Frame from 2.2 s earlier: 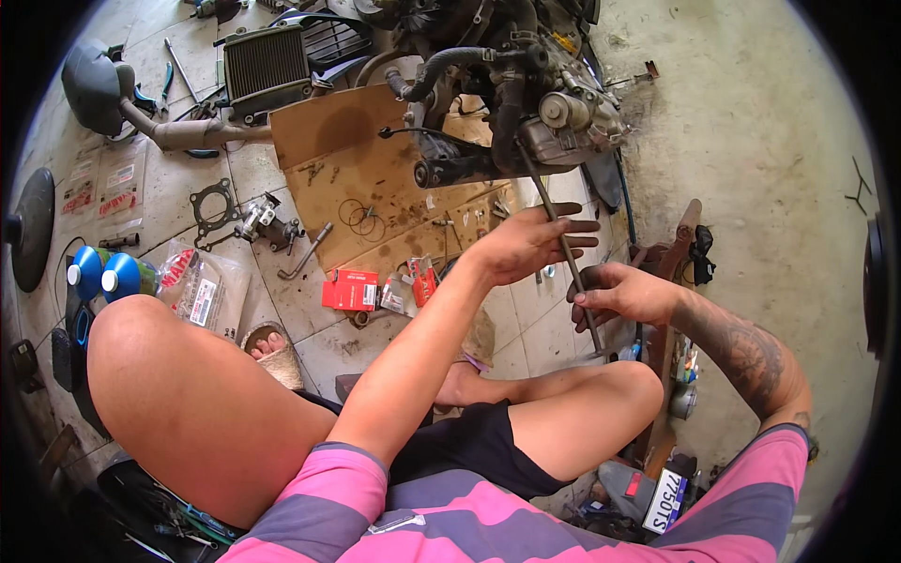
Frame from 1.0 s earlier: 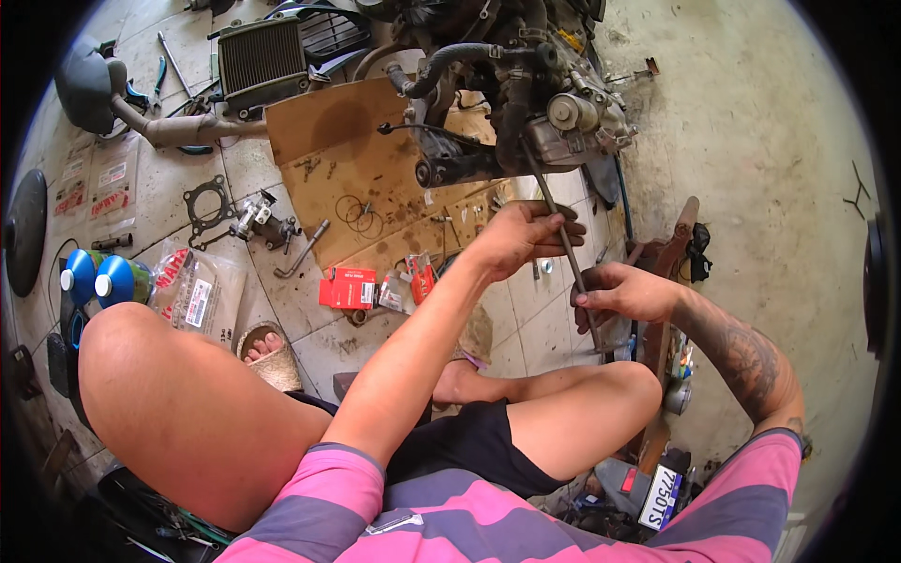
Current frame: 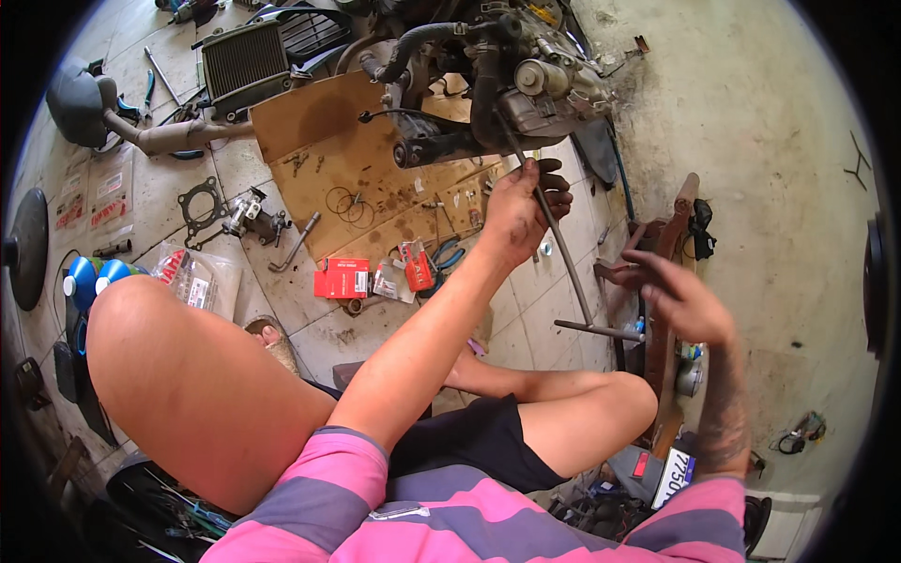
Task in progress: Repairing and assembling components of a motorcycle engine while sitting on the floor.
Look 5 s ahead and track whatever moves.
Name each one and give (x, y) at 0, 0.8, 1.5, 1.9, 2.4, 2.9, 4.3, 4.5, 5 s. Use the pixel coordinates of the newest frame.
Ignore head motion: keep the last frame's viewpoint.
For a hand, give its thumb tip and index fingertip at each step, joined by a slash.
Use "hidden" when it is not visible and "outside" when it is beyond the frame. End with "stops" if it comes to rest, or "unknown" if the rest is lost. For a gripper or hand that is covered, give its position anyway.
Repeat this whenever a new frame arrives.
long T-handle socket wrench: (555, 232) (539, 218) (554, 215) (560, 221) (560, 282) (516, 272) stops
slim red spark plug box: (348, 265) (348, 265) (348, 265) (348, 265) (358, 265) (366, 257) (456, 263) (456, 262) (437, 263)
left hand: (531, 157)/(550, 166) (499, 128)/(509, 127) (588, 278)/(602, 257) (589, 272)/(597, 269) (353, 291)/(351, 251) (358, 275)/(355, 254) (447, 259)/(435, 248) (455, 242)/(440, 248) (461, 245)/(451, 247)
right hand: (623, 299)/(615, 257) (566, 301)/(575, 265) (586, 305)/(595, 300) (583, 306)/(596, 303) (575, 301)/(566, 294) (480, 311)/(477, 296) (463, 277)/(451, 256) (455, 278)/(441, 259) (427, 247)/(411, 256)

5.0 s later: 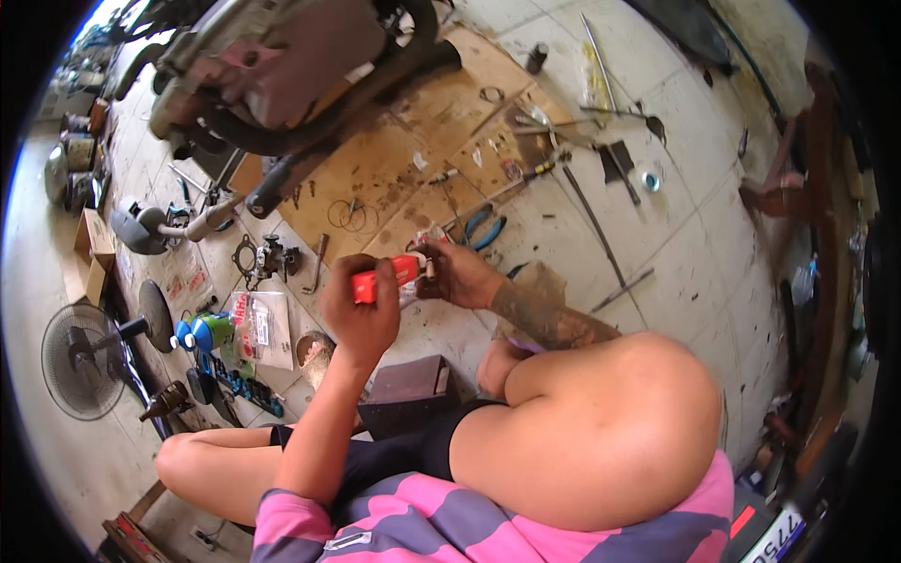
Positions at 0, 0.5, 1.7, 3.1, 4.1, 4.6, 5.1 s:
slim red spark plug box: (386, 277) (418, 283) stops
new shiny spark plug: (424, 263) (418, 260) (389, 258) (383, 266) (387, 265) (388, 265) (289, 286)
old dark spark plug: hidden hidden (432, 192) (401, 261) (404, 260) (405, 260) (458, 211)
left hand: (386, 257)/(373, 262) (426, 273)/(425, 267) (368, 249)/(377, 241) (363, 261)/(368, 238) (364, 262)/(372, 237) (367, 261)/(375, 237) (263, 275)/(273, 259)
right hand: (427, 238)/(408, 255) (433, 261)/(414, 233) (430, 205)/(424, 198) (407, 279)/(392, 246) (411, 277)/(395, 242) (411, 281)/(395, 243) (467, 217)/(463, 204)

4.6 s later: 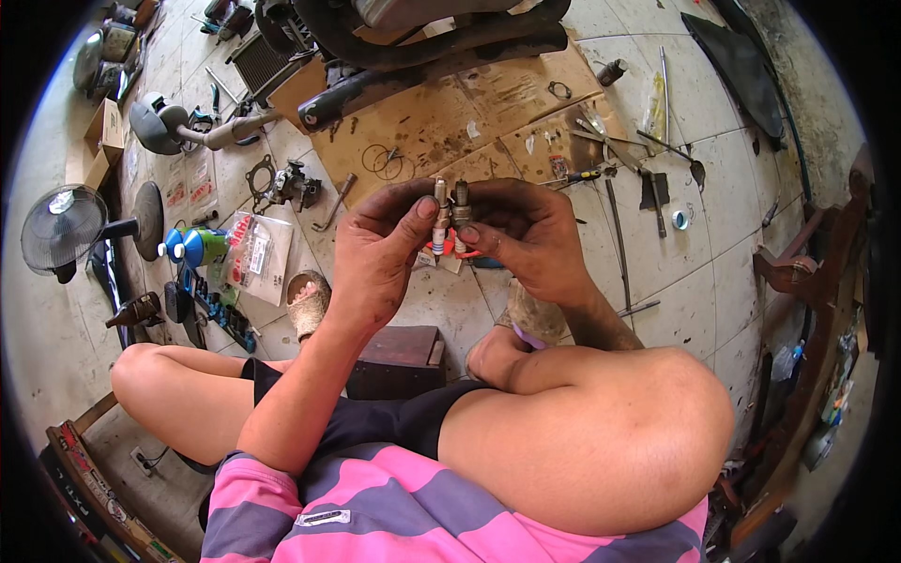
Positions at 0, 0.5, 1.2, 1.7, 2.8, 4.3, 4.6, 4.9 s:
new shiny spark plug: (441, 215) (312, 212) hidden hidden hidden hidden (226, 90) (302, 66)
old dark spark plug: (462, 215) (497, 189) hidden hidden hidden hidden hidden hidden
clear Yamaha parts bag: (259, 256) (259, 256) (259, 256) (252, 261) (168, 325) stops
short metal spark plug socket: hidden hidden hidden hidden (196, 406) (183, 164) (288, 186) (321, 117)
left hand: (423, 204)/(433, 183) (288, 194)/(303, 180) (64, 320)/(63, 300) (270, 296)/(280, 307) (187, 400)/(197, 397) (172, 176)/(161, 178) (225, 94)/(229, 118) (272, 55)/(289, 35)
right hand: (463, 238)/(455, 195) (505, 197)/(503, 185) (543, 293)/(554, 285) (565, 264)/(570, 254) (577, 264)/(585, 248) (223, 147)/(217, 192) (280, 177)/(288, 191) (328, 143)/(339, 134)

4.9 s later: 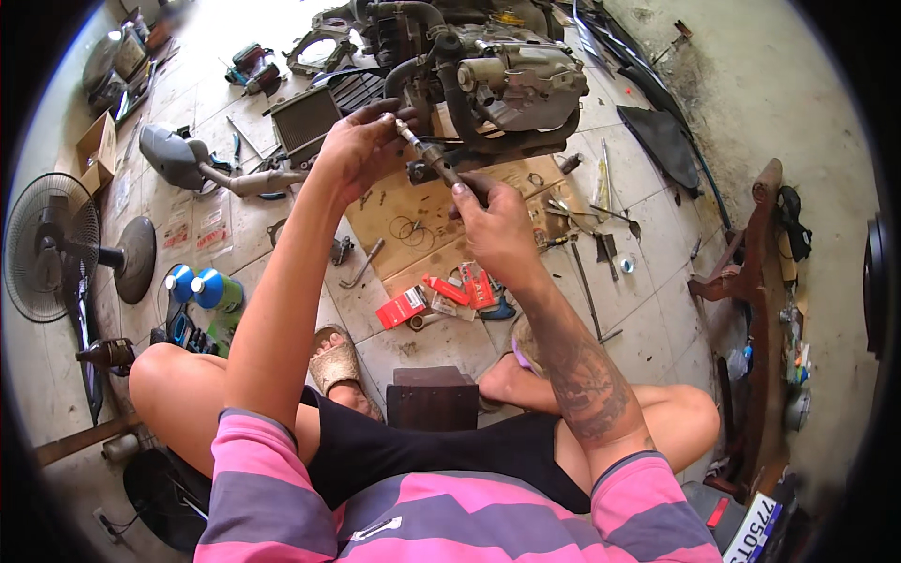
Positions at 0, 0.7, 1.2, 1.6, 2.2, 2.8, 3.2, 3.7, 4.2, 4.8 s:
new shiny spark plug: (407, 134) (440, 122) hidden hidden hidden hidden hidden hidden hidden hidden
short metal spark plug socket: (446, 172) (474, 159) (490, 159) (497, 125) (502, 117) (499, 110) (505, 107) (505, 110) stops
left hand: (389, 117)/(399, 106) (445, 120)/(453, 121) (458, 93)/(460, 105) (485, 107)/(488, 94) (494, 90)/(501, 98) (491, 93)/(499, 98) (497, 96)/(500, 104) (500, 98)/(505, 98) (493, 94)/(499, 96) (498, 90)/(505, 87)
right hand: (456, 189)/(450, 188) (477, 171)/(486, 177) (494, 157)/(483, 161) (494, 117)/(491, 118) (475, 128)/(504, 125) (476, 102)/(502, 133) (478, 111)/(508, 134) (480, 102)/(500, 134) (477, 110)/(503, 130) (468, 89)/(502, 120)

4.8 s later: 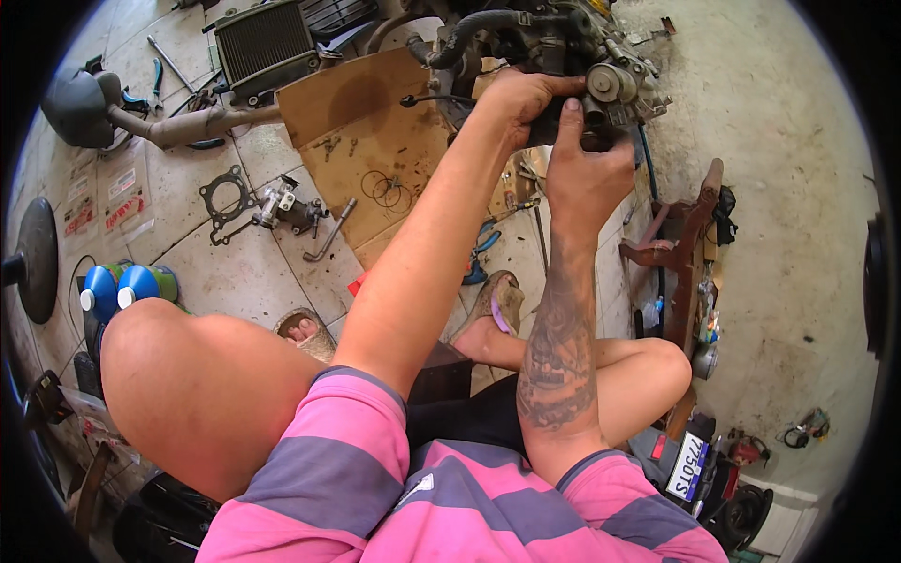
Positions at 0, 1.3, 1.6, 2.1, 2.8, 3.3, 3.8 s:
right hand: (596, 94)/(586, 122) (574, 99)/(581, 123) (582, 95)/(579, 129) (589, 91)/(584, 115) (576, 96)/(590, 119) (566, 98)/(575, 134) (582, 98)/(581, 133)

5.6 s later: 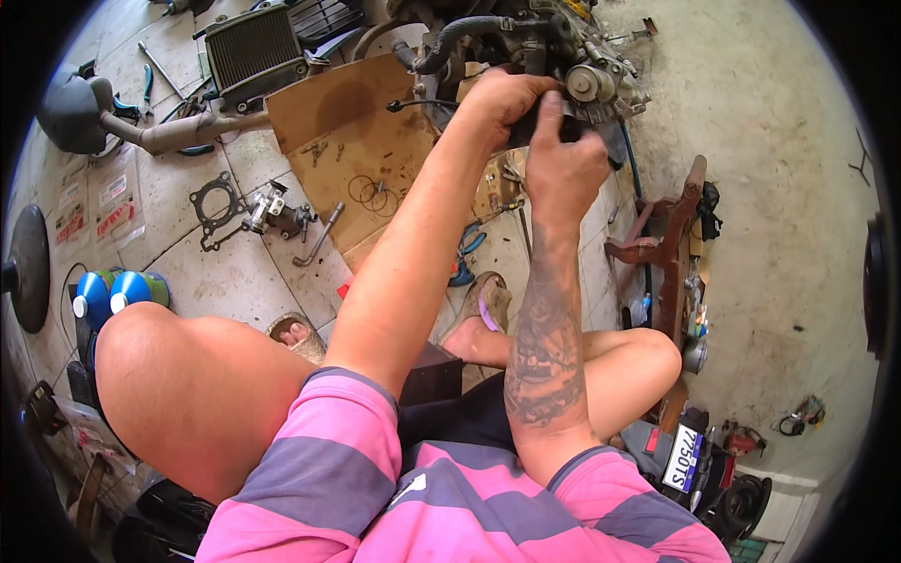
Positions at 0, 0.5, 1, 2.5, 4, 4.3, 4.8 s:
left hand: (561, 83)/(561, 84) (560, 82)/(561, 83) (559, 83)/(564, 84) (556, 81)/(556, 83) (521, 83)/(499, 68) (552, 103)/(508, 87) (541, 103)/(496, 96)
right hand: (560, 97)/(559, 130) (563, 96)/(558, 125) (555, 100)/(558, 128) (563, 94)/(563, 120) (558, 225)/(562, 226) (522, 234)/(525, 229) (445, 262)/(449, 250)

